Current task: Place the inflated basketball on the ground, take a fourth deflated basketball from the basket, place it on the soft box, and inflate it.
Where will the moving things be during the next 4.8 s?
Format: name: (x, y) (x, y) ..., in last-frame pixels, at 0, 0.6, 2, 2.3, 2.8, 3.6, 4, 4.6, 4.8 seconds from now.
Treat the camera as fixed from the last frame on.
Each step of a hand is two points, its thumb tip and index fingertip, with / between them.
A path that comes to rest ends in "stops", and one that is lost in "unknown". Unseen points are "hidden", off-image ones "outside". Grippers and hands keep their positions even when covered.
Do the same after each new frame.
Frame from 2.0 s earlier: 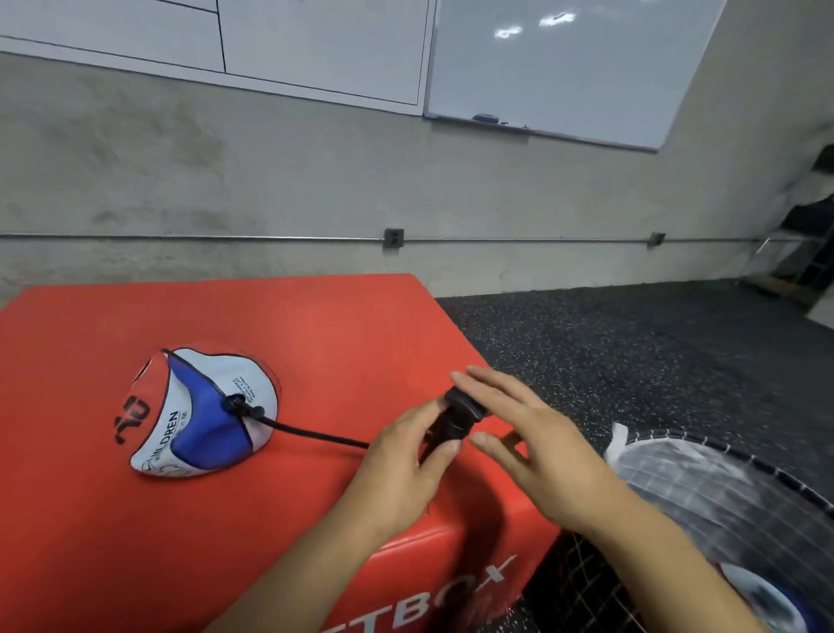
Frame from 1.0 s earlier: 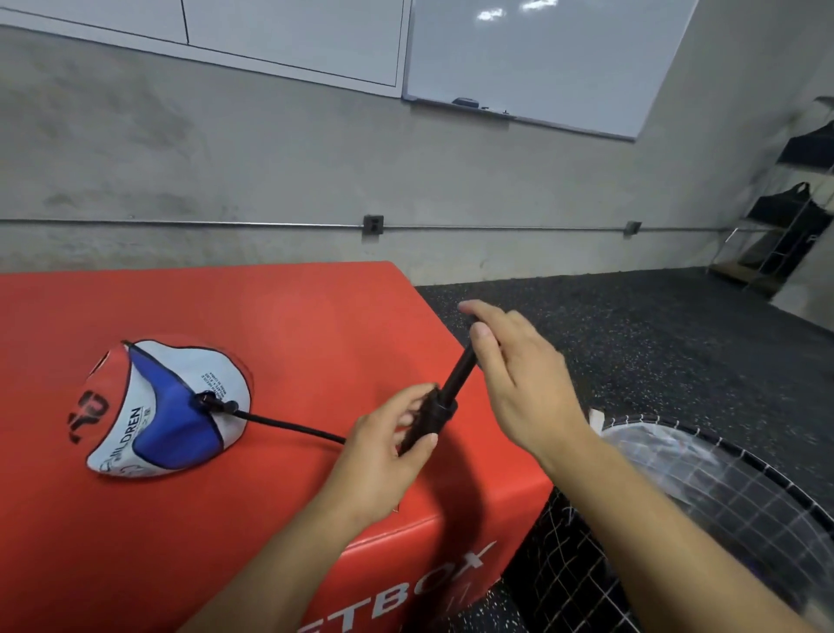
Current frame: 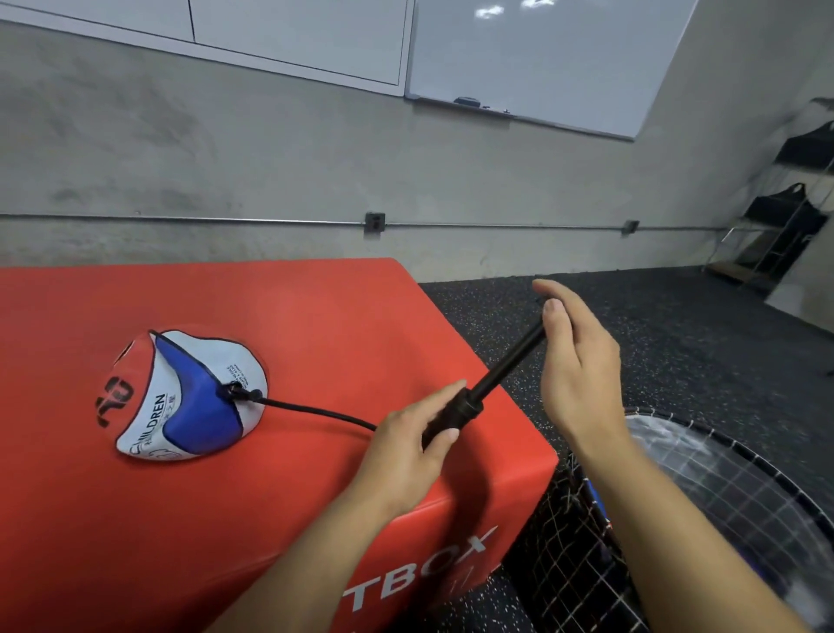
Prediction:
black hand pump with hose: (459, 409) (436, 403) (454, 400) (468, 407) (447, 404) (465, 405) (433, 401) (465, 405) (465, 402)
left hand: (448, 431)/(460, 379) (431, 420)/(448, 371) (446, 423)/(453, 371) (457, 432)/(469, 376) (448, 424)/(450, 369) (454, 428)/(467, 377) (427, 419)/(437, 371) (453, 427)/(469, 378) (452, 424)/(467, 375)
right hand: (558, 306)/(534, 285) (456, 363)/(443, 346) (498, 339)/(483, 325) (590, 305)/(565, 290) (479, 354)/(464, 348) (572, 305)/(545, 297) (460, 352)/(443, 344) (557, 322)/(533, 306) (584, 311)/(556, 294)

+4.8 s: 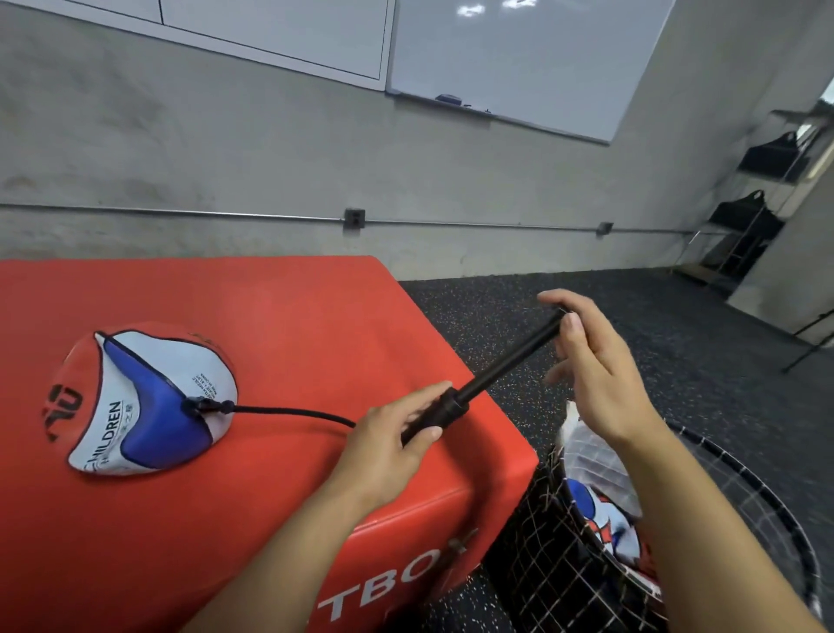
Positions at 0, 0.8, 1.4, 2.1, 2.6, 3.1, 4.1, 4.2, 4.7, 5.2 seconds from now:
black hand pump with hose: (448, 406) (428, 407) (436, 405) (427, 407) (439, 404) (423, 404) (425, 403) (423, 403) (427, 405) (443, 409)
left hand: (435, 429)/(450, 378) (423, 423)/(434, 375) (429, 427)/(439, 375) (421, 423)/(432, 375) (427, 426)/(441, 377) (422, 419)/(431, 375) (417, 422)/(431, 375) (418, 418)/(430, 372) (419, 420)/(432, 376) (425, 431)/(441, 384)
right hand: (568, 314)/(540, 296) (457, 376)/(436, 351) (524, 322)/(512, 295) (470, 361)/(456, 332) (533, 318)/(531, 287) (449, 387)/(446, 350) (492, 342)/(479, 310) (471, 358)/(457, 326) (462, 371)/(451, 343) (562, 316)/(546, 288)

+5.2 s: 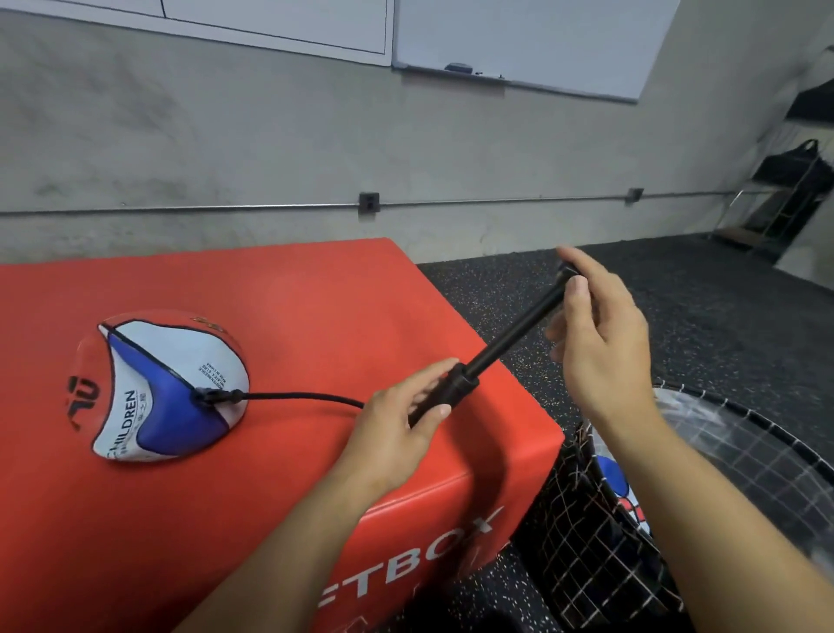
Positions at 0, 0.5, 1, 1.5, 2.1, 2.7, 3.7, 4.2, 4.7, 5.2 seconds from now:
black hand pump with hose: (456, 385) (433, 382) (440, 382) (449, 382) (440, 386) (444, 383) (446, 381) (424, 378) (454, 387) (439, 385)
left hand: (440, 409)/(454, 360) (435, 395)/(443, 346) (431, 400)/(444, 352) (436, 408)/(448, 355) (434, 402)/(447, 353) (435, 406)/(447, 357) (434, 404)/(448, 354) (419, 398)/(427, 349) (439, 409)/(456, 359) (431, 403)/(444, 355)
right hand: (580, 280)/(562, 250) (466, 344)/(449, 314) (496, 314)/(480, 286) (555, 286)/(542, 253) (482, 350)/(467, 317) (528, 309)/(512, 276) (566, 271)/(555, 239) (454, 346)/(435, 316) (576, 289)/(571, 255) (500, 320)/(490, 292)

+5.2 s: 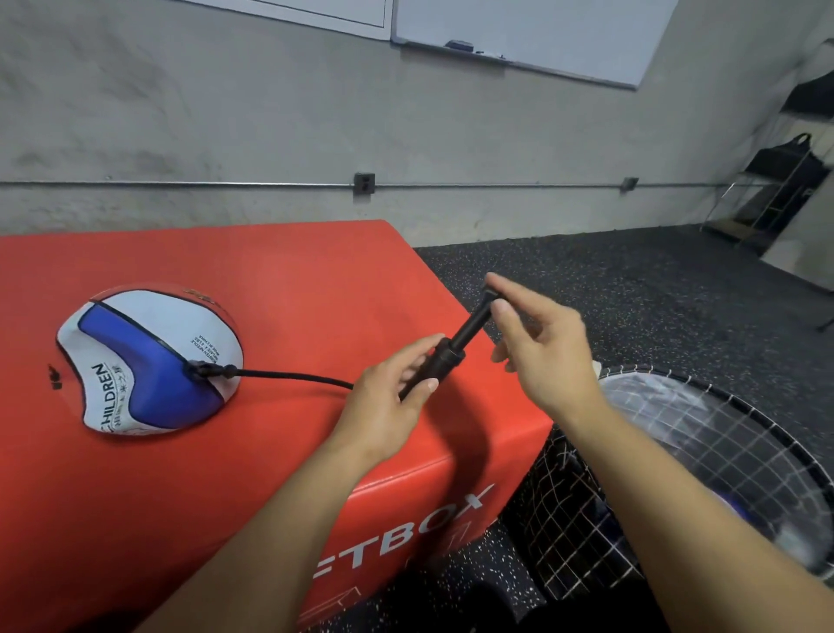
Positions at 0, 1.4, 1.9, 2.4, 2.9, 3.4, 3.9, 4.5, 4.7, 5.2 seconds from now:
black hand pump with hose: (438, 364) (435, 366) (457, 369) (429, 359) (427, 359) (446, 363) (424, 359) (456, 366) (445, 365) (440, 362)
left hand: (429, 382)/(443, 336) (435, 381)/(442, 330) (442, 390)/(458, 341) (419, 381)/(432, 334) (424, 379)/(431, 332) (439, 387)/(446, 335) (424, 378)/(428, 327) (447, 392)/(455, 339) (439, 390)/(447, 337) (439, 383)/(444, 332)
right hand: (500, 302)/(491, 274) (469, 337)/(462, 313) (561, 295)/(558, 264) (487, 289)/(476, 262) (457, 326)/(449, 300) (547, 267)/(535, 240) (451, 327)/(439, 301) (585, 268)/(574, 239) (533, 284)/(521, 257) (472, 334)/(460, 307)

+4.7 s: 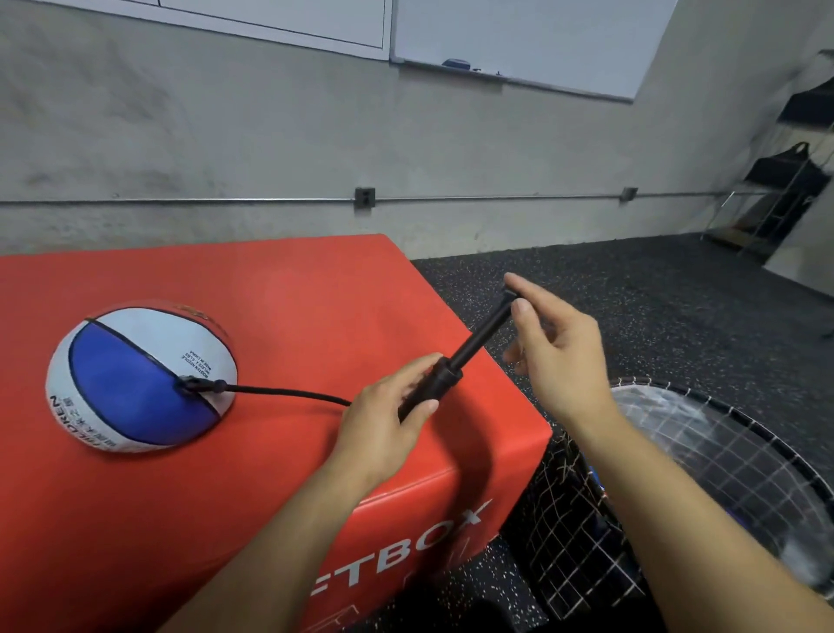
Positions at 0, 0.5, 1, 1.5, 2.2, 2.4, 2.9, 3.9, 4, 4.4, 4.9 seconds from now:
black hand pump with hose: (438, 381) (433, 379) (449, 381) (416, 376) (446, 385) (432, 380) (417, 376) stops
left hand: (432, 406)/(440, 354) (433, 399)/(437, 348) (440, 407)/(448, 354) (419, 394)/(417, 344) (440, 408)/(448, 355) (428, 405)/(434, 352) (418, 396)/(417, 344) (415, 399)/(418, 350) (414, 399)/(417, 350) (417, 404)/(428, 354) (415, 401)/(425, 352)
right hand: (523, 302)/(510, 274) (465, 350)/(452, 323) (569, 286)/(555, 258) (447, 339)/(432, 315) (574, 292)/(561, 264) (516, 298)/(501, 271) (448, 342)/(431, 316) (450, 341)/(434, 314) (443, 347)/(426, 321) (502, 294)/(489, 266) (475, 322)/(460, 291)

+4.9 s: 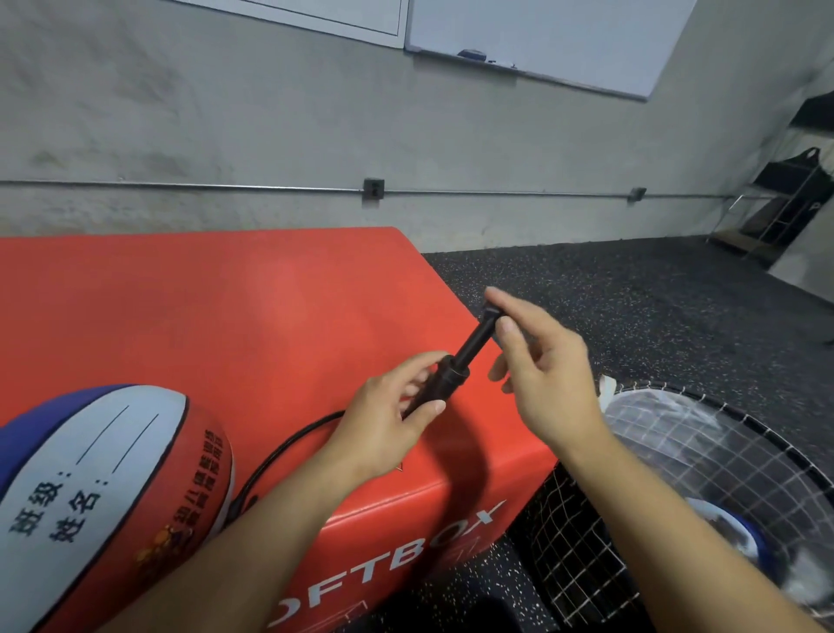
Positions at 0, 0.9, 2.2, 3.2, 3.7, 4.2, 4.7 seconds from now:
red, white and blue basketball: (102, 506) (55, 565) (130, 412) (95, 366) (66, 369) outside hidden
black hand pump with hose: (443, 381) (416, 406) (404, 381) (338, 397) (345, 407) (329, 412) (329, 412)
left hand: (438, 402)/(451, 352) (133, 543)/(108, 450) (179, 434)/(99, 325) (167, 414)/(88, 303) (154, 418)/(39, 301) outside unknown
right hand: (507, 323)/(492, 292) (451, 357)/(433, 327) (406, 337)/(416, 297) (190, 357)/(192, 347) (234, 326)/(231, 319) (126, 359)/(125, 323) unknown

